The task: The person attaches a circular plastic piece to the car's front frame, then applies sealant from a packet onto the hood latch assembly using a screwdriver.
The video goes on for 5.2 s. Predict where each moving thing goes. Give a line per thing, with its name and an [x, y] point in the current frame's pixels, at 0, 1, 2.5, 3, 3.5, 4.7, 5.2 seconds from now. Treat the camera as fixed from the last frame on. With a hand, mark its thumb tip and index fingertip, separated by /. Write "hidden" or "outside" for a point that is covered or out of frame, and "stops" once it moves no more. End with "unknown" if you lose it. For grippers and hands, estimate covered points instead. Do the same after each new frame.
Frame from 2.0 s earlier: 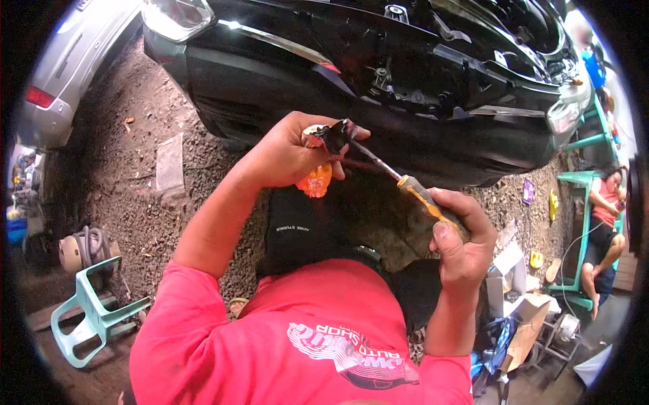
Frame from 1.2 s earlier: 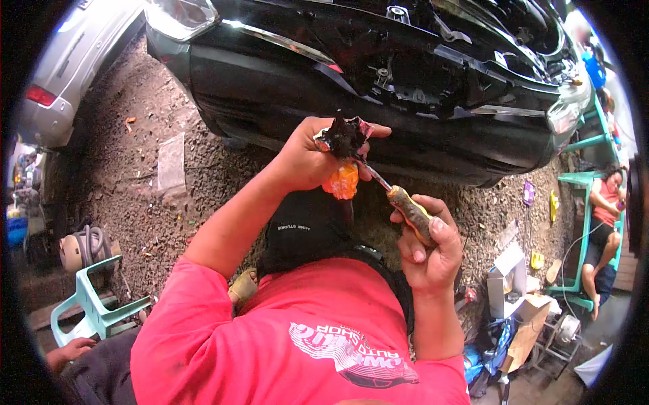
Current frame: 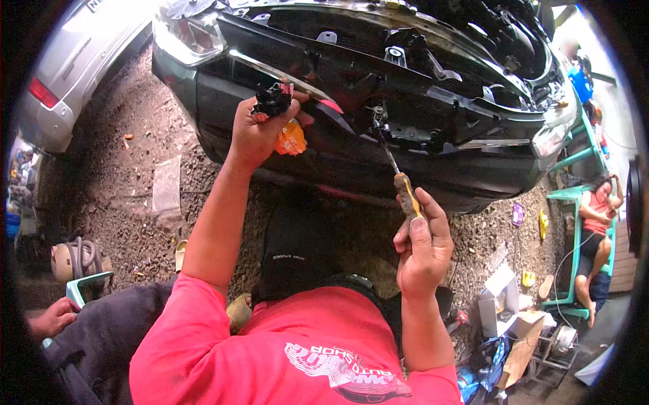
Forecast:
screwdriver with yellow-gray handle: [402, 181] [391, 176] [385, 180] [384, 169] [390, 186] [397, 172] [397, 187]
right hand: [418, 217]/[419, 192] [394, 210]/[399, 185] [385, 223]/[390, 193] [385, 208]/[390, 180] [392, 232]/[396, 203] [385, 215]/[391, 183] [419, 226]/[410, 203]

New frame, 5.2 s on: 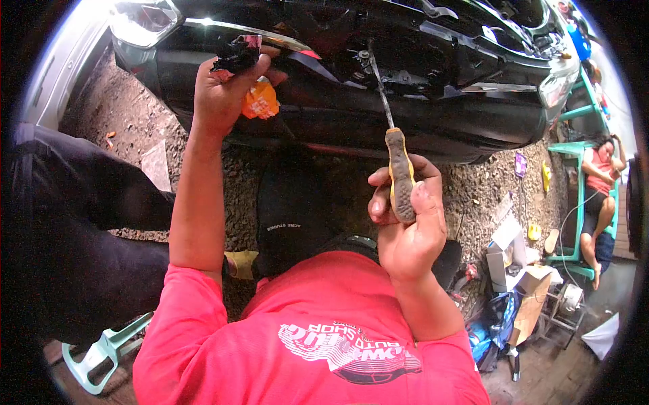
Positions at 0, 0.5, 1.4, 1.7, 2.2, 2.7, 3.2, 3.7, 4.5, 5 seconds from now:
screwdriver with yellow-gray handle: [394, 138] [383, 132] [386, 131] [385, 130] [392, 132] [400, 124] [392, 132] [392, 130] [390, 122] [398, 132]
right hand: [425, 183]/[412, 155] [414, 168]/[392, 147] [393, 173]/[401, 147] [389, 170]/[399, 147] [394, 171]/[406, 146] [407, 166]/[416, 138] [401, 174]/[407, 142] [399, 177]/[401, 140] [400, 169]/[387, 137] [404, 181]/[400, 148]

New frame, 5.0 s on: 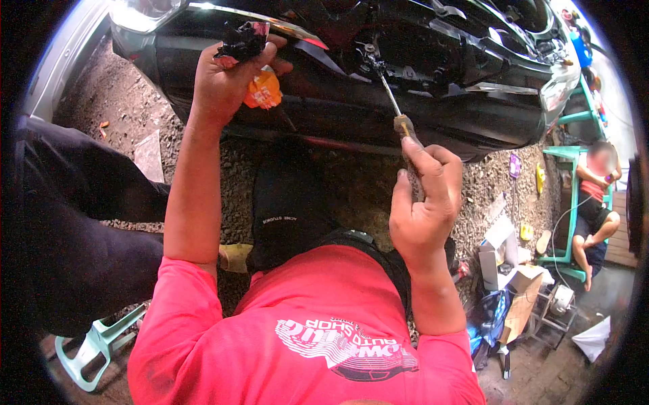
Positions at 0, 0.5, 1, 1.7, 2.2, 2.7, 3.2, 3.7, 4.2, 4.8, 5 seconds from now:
screwdriver with yellow-gray handle: [404, 126] [402, 127] [413, 131] [416, 127] [418, 123] [414, 111] [436, 126] [435, 134] [430, 116] [434, 132] [432, 130]
right hand: [407, 175]/[406, 142] [409, 172]/[410, 137] [418, 177]/[426, 147] [445, 162]/[437, 138] [439, 157]/[438, 131] [432, 149]/[427, 117] [461, 162]/[453, 138] [459, 165]/[449, 146] [450, 143]/[442, 126] [442, 165]/[447, 140] [433, 168]/[436, 138]

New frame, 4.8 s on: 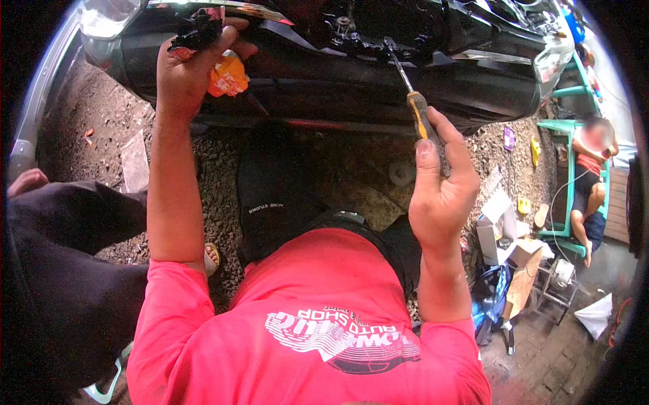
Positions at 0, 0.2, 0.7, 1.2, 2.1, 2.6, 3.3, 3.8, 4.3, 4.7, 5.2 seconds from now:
orange packet of black sealant: [214, 53] [214, 52] [213, 52] [214, 52] [214, 51] [213, 52] [226, 65] [286, 131] [297, 142] [249, 100] [212, 45]
screwdriver with yellow-gray handle: [418, 103] [415, 101] [410, 79] [438, 113] [421, 119] [411, 120] [435, 135] [405, 176] [398, 186] [456, 159] [422, 115]
left hand: [227, 33]/[234, 21] [229, 32]/[236, 22] [228, 32]/[233, 21] [229, 32]/[235, 22] [229, 35]/[232, 25] [227, 32]/[231, 19] [250, 51]/[247, 34] [312, 121]/[320, 101] [321, 139]/[348, 107] [274, 79]/[284, 55] [232, 24]/[236, 9]
right hand: [430, 140]/[433, 111] [420, 143]/[421, 110] [423, 127]/[408, 95] [446, 169]/[441, 128] [430, 173]/[429, 132] [419, 172]/[416, 130] [448, 202]/[460, 151] [437, 228]/[435, 184] [447, 224]/[419, 182] [469, 211]/[469, 174] [427, 162]/[428, 130]

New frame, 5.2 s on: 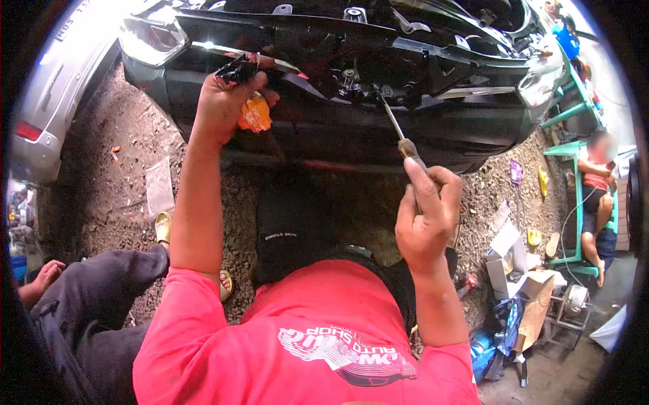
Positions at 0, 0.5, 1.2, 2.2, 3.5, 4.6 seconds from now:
screwdriver with yellow-gray handle: [408, 149] [389, 140] [402, 144] [425, 156] [436, 152] [429, 136]
right hand: [415, 189]/[410, 160] [400, 176]/[393, 150] [414, 183]/[406, 156] [434, 198]/[433, 168] [446, 192]/[443, 162] [437, 176]/[434, 144]

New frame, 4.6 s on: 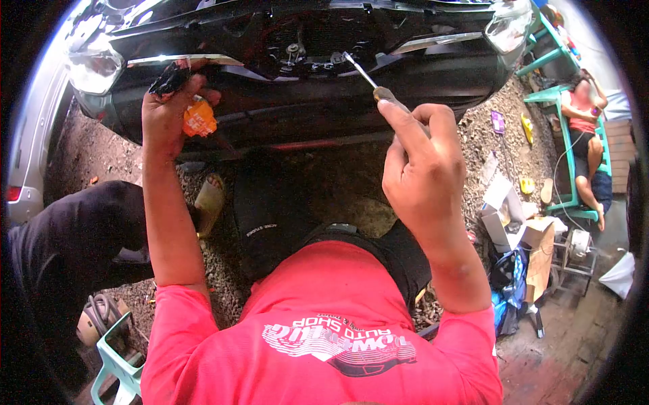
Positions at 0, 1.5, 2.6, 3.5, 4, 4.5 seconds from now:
orange packet of black sealant: [187, 98] [185, 98] [191, 103] [281, 160] [289, 163] [271, 144]
screwdriver with yellow-gray handle: [384, 96] [382, 112] [411, 124] [374, 184] [375, 190] [385, 199]
left hand: [197, 81]/[196, 66] [198, 79]/[200, 66] [202, 81]/[203, 70] [286, 157]/[312, 125] [306, 152]/[326, 127] [287, 133]/[296, 106]
right hand: [403, 140]/[392, 105] [404, 156]/[393, 121] [434, 168]/[436, 133] [415, 210]/[398, 182] [422, 204]/[393, 184] [439, 210]/[402, 191]

